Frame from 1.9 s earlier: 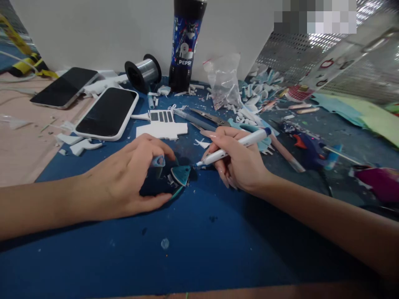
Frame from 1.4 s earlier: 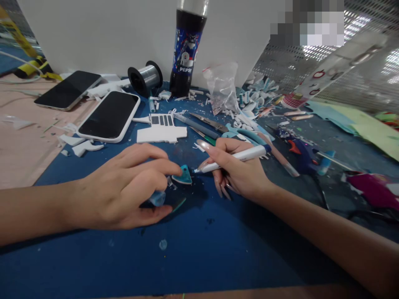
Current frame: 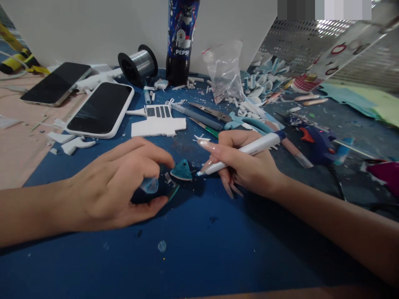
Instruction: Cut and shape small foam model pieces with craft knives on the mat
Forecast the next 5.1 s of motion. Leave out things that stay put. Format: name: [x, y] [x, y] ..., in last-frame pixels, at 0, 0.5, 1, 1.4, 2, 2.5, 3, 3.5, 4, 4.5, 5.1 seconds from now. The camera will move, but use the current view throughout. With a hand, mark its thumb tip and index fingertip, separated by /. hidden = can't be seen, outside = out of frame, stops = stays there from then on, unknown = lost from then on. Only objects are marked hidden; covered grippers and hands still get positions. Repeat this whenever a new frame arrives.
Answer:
teal triangular foam piece: [181, 171] [182, 171] [184, 163] [180, 165] stops
white acrylic marker with blue end: [240, 154] [253, 172] [259, 151] [253, 153] [226, 143] [226, 144] [227, 144] [228, 144] [231, 150] [232, 149] [232, 153]
translucent blue marker cap: [149, 185] [153, 174] [152, 162] [153, 160] [157, 178] [158, 179] stops
left hand: [162, 184]/[149, 186] [163, 184]/[156, 179] [162, 177]/[157, 168] [160, 170]/[158, 164] [162, 180]/[160, 180] [166, 184]/[159, 180] [165, 185]/[158, 181] [166, 187]/[159, 183] stops
right hand: [202, 143]/[229, 168] [204, 160]/[205, 174] [215, 129]/[219, 151] [209, 134]/[213, 150] [199, 130]/[218, 152] [198, 130]/[217, 152] [198, 132]/[218, 153] [200, 133]/[219, 154] [196, 140]/[222, 160] [198, 141]/[224, 163] [197, 146]/[224, 165]

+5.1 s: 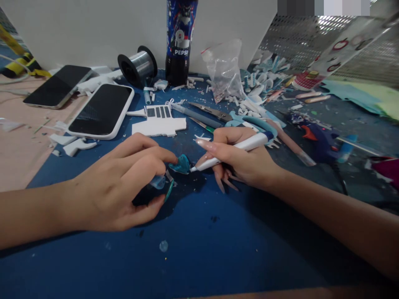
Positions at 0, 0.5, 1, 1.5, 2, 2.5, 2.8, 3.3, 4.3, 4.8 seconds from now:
white acrylic marker with blue end: [232, 152] [232, 152] [232, 153] [230, 153] [232, 142] [229, 138] [239, 137] [243, 133] [218, 180] [195, 202]
translucent blue marker cap: [158, 182] [158, 181] [157, 181] [157, 181] [157, 172] [148, 150] [151, 150] [144, 133] hidden hidden
left hand: [163, 186]/[158, 184] [166, 185]/[158, 184] [164, 186]/[157, 183] [164, 181]/[156, 182] [166, 180]/[155, 176] [151, 170]/[155, 158] [160, 177]/[158, 154] [162, 157]/[156, 134] [152, 206]/[161, 168] [143, 193]/[181, 183]
right hand: [197, 146]/[225, 165] [198, 146]/[227, 165] [197, 146]/[226, 163] [197, 145]/[225, 164] [211, 123]/[220, 147] [226, 109]/[221, 143] [231, 106]/[224, 140] [236, 101]/[224, 136] [206, 171]/[198, 162] [182, 220]/[195, 203]

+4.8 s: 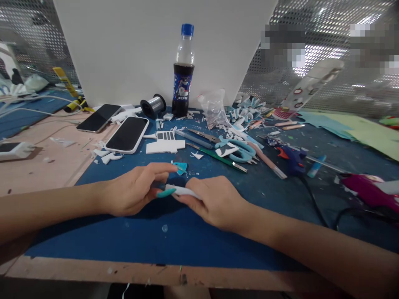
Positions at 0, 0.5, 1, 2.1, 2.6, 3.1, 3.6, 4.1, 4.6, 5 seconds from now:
white acrylic marker with blue end: [187, 192] [187, 161] [197, 145] [203, 144] [209, 144] [197, 119] [203, 133] [191, 141] stops
left hand: [155, 184]/[178, 173] [155, 156]/[168, 149] [173, 180]/[164, 161] [171, 177]/[163, 160] [171, 175]/[166, 165] [168, 174]/[165, 159] [161, 192]/[158, 196] [166, 201]/[162, 198] [166, 195]/[160, 195] [163, 197]/[158, 197]
right hand: [178, 196]/[188, 197] [193, 161]/[198, 176] [197, 144]/[200, 153] [203, 143]/[204, 155] [202, 141]/[203, 132] [205, 133]/[198, 131] [189, 136]/[188, 144] [178, 149]/[179, 159] [176, 152]/[178, 159] [175, 153]/[178, 159]

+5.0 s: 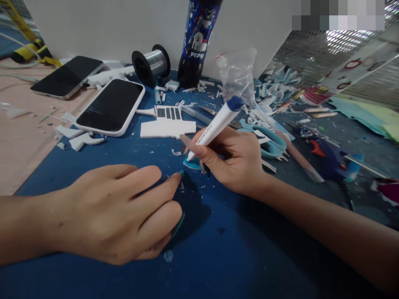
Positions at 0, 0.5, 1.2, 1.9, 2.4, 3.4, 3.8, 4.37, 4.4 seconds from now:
teal triangular foam piece: [193, 164] [193, 164] [191, 152] [166, 140] [164, 143] [163, 146] [164, 138] [179, 169] [179, 169]
white acrylic marker with blue end: [215, 128] [212, 131] [238, 122] [195, 137] [204, 141] [218, 144] [251, 127] [258, 128] [263, 127]
translucent blue marker cap: hidden hidden hidden [97, 119] [102, 118] [109, 121] [116, 116] [151, 131] [147, 127]
right hand: [189, 145]/[191, 153] [187, 150]/[199, 161] [199, 138]/[201, 142] [199, 129]/[196, 140] [194, 128]/[205, 148] [209, 132]/[220, 153] [238, 112]/[248, 136] [248, 114]/[253, 134] [250, 114]/[257, 135]

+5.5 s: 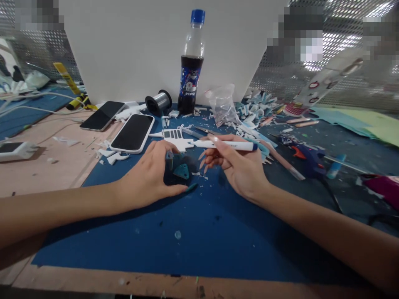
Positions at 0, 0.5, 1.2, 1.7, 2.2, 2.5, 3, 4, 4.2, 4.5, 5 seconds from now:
teal triangular foam piece: [181, 172] [182, 175] [183, 176] [183, 176] [183, 176] [183, 176] [184, 173] [181, 191] stops
white acrylic marker with blue end: [224, 145] [222, 152] [215, 159] [216, 160] [216, 159] [215, 160] [239, 162] [203, 172] [201, 188] [197, 205] [205, 149]
translucent blue marker cap: [169, 155] [169, 157] [167, 156] [167, 157] [167, 157] [168, 158] [171, 161] [162, 168] [174, 183] [173, 201] [176, 175]
left hand: [184, 182]/[173, 159] [181, 181]/[169, 166] [183, 182]/[173, 165] [183, 182]/[175, 165] [183, 183]/[173, 166] [182, 181]/[173, 166] [180, 173]/[182, 162] [162, 177]/[170, 159] [163, 180]/[175, 169] [162, 193]/[182, 193] [188, 195]/[175, 156]
right hand: [218, 137]/[210, 142] [207, 154]/[206, 162] [199, 163]/[196, 171] [198, 166]/[197, 171] [201, 164]/[200, 170] [201, 165]/[202, 171] [221, 157]/[210, 157] [201, 175]/[205, 177] [197, 191]/[205, 195] [193, 207]/[203, 214] [209, 149]/[213, 148]

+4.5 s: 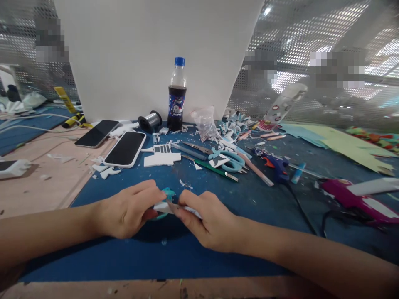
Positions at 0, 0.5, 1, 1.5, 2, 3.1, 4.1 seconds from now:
teal triangular foam piece: [167, 194] [167, 194] [165, 190] [163, 190] [163, 189] [163, 183] [164, 181]
white acrylic marker with blue end: [179, 209] [189, 162] [179, 178] stops
translucent blue marker cap: [158, 206] [162, 184] [165, 168] stops
left hand: [149, 201]/[165, 199] [174, 203]/[162, 168] [167, 193]/[164, 176] [166, 194]/[165, 178] [166, 191]/[165, 178] [164, 186]/[160, 171] [163, 188]/[163, 170]
right hand: [175, 210]/[183, 216] [192, 161]/[196, 160] [207, 139]/[211, 134] [203, 141]/[207, 137] unknown

